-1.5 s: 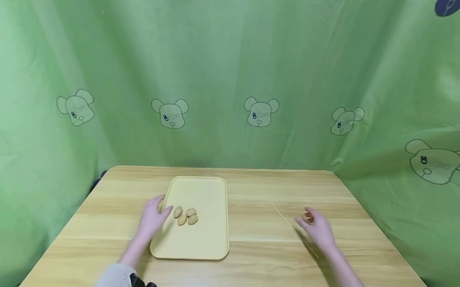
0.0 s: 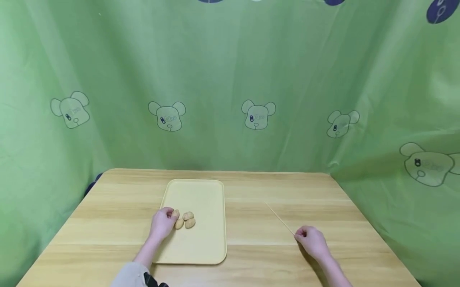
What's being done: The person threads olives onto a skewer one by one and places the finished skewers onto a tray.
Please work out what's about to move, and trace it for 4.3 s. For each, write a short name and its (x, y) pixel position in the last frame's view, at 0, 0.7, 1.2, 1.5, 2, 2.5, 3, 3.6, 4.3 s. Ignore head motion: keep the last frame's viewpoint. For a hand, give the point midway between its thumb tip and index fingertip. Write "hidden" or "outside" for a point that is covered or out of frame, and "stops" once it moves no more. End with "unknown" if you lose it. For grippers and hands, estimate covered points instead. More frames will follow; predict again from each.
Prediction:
thin wooden skewer: (284, 223) (281, 216) (274, 217) (269, 220) (260, 220) (256, 228) (250, 232) (249, 232) (245, 230)
tan olive: (175, 214) (175, 212) (178, 210) (181, 211) (189, 213) (196, 215) (199, 218) (201, 220) (202, 221)
left hand: (187, 211) (188, 209) (192, 207) (194, 209) (203, 210) (208, 213) (210, 214) (212, 215) (212, 218)
right hand: (306, 234) (307, 230) (300, 229) (294, 228) (290, 230) (285, 234) (280, 236) (279, 236) (275, 235)

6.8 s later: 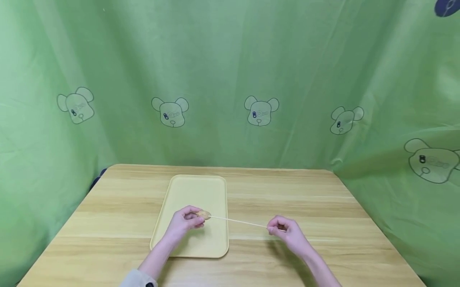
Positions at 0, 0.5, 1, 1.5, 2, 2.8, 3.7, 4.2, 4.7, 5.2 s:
thin wooden skewer: (243, 222) (241, 222) (240, 221) (238, 222) (237, 222) (233, 219) (230, 219) (228, 218) (226, 218) (222, 216)
tan olive: (203, 215) (205, 216) (207, 216) (209, 218) (212, 218) (215, 216) (220, 216) (222, 217) stops
left hand: (215, 215) (216, 216) (218, 216) (220, 217) (222, 217) (226, 216) (231, 216) (234, 216) stops
right hand: (278, 227) (276, 227) (276, 225) (274, 226) (274, 225) (270, 223) (268, 223) (266, 222) (263, 222) (259, 221)

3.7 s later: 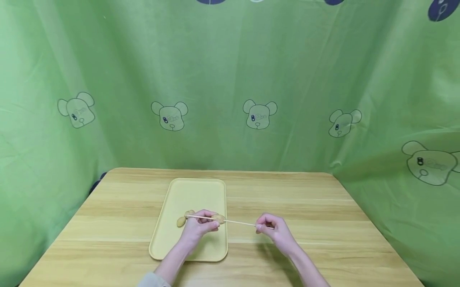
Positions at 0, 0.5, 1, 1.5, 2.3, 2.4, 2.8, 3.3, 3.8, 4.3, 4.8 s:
thin wooden skewer: (229, 222) (227, 221) (225, 220) (221, 219) (217, 220) (216, 220) (218, 219) (219, 218) (231, 208) (243, 206) (249, 207)
tan olive: (218, 219) (221, 219) (223, 220) (224, 220) (226, 221) (226, 222) (228, 222) (229, 221) (241, 213) (255, 213) (262, 215)
left hand: (230, 219) (233, 219) (235, 219) (236, 219) (239, 221) (239, 221) (241, 220) (240, 220) (240, 219) (219, 217) (198, 213)
right hand: (267, 225) (265, 225) (262, 225) (258, 224) (254, 224) (253, 224) (253, 224) (252, 225) (262, 218) (276, 219) (283, 220)

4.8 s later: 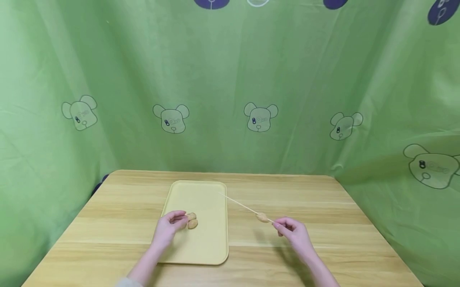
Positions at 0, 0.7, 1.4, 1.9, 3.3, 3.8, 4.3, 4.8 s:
thin wooden skewer: (250, 210) (251, 212) (248, 214) (248, 214) (240, 230) (240, 230) stops
tan olive: (262, 218) (263, 219) (261, 221) (260, 223) (254, 235) (255, 235) stops
tan olive: (182, 224) (182, 224) (181, 224) (181, 222) (195, 219) stops
left hand: (199, 215) (194, 219) (195, 220) (195, 219) (207, 216) stops
right hand: (284, 223) (285, 226) (282, 226) (282, 227) (276, 236) (278, 237) stops

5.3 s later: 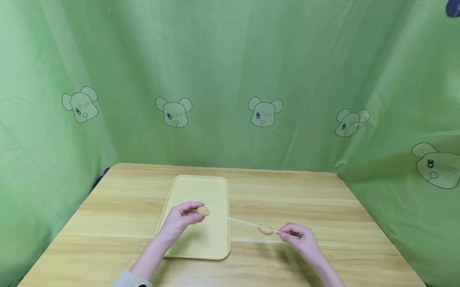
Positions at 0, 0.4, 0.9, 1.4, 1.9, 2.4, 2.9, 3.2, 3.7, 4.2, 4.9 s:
thin wooden skewer: (253, 225) (258, 225) (260, 225) (258, 227) (255, 227) (252, 228) (251, 228) (249, 228) (248, 227) (245, 227) (242, 227)
tan olive: (266, 230) (271, 229) (272, 230) (270, 232) (268, 232) (265, 233) (264, 233) (263, 233) (262, 231) (259, 231) (256, 230)
tan olive: (203, 211) (207, 211) (208, 212) (207, 214) (208, 217) (210, 220) (211, 221) (211, 222) (213, 222) stops
left hand: (215, 210) (217, 210) (218, 211) (219, 212) (220, 216) (222, 217) (223, 218) (224, 219) stops
right hand: (289, 233) (295, 232) (296, 233) (294, 234) (291, 235) (289, 235) (288, 235) (287, 235) (285, 234) (282, 233) (280, 232)

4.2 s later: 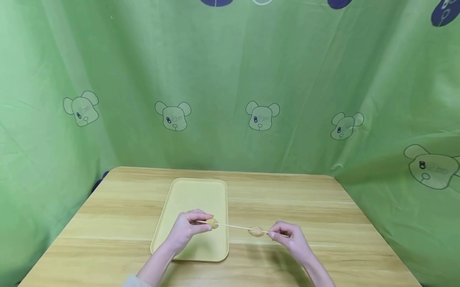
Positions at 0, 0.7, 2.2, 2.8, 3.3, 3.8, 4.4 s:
thin wooden skewer: (243, 228) (241, 228) (233, 227) (232, 226) (229, 226) (227, 226) (224, 227)
tan olive: (257, 232) (253, 231) (247, 230) (245, 229) (242, 229) (240, 229) (238, 231)
tan olive: (212, 223) (214, 224) (217, 225) (219, 224) stops
left hand: (224, 221) (225, 221) (229, 223) (231, 222) stops
right hand: (279, 233) (277, 233) (270, 232) (269, 231) (266, 231) (263, 231) (261, 231)

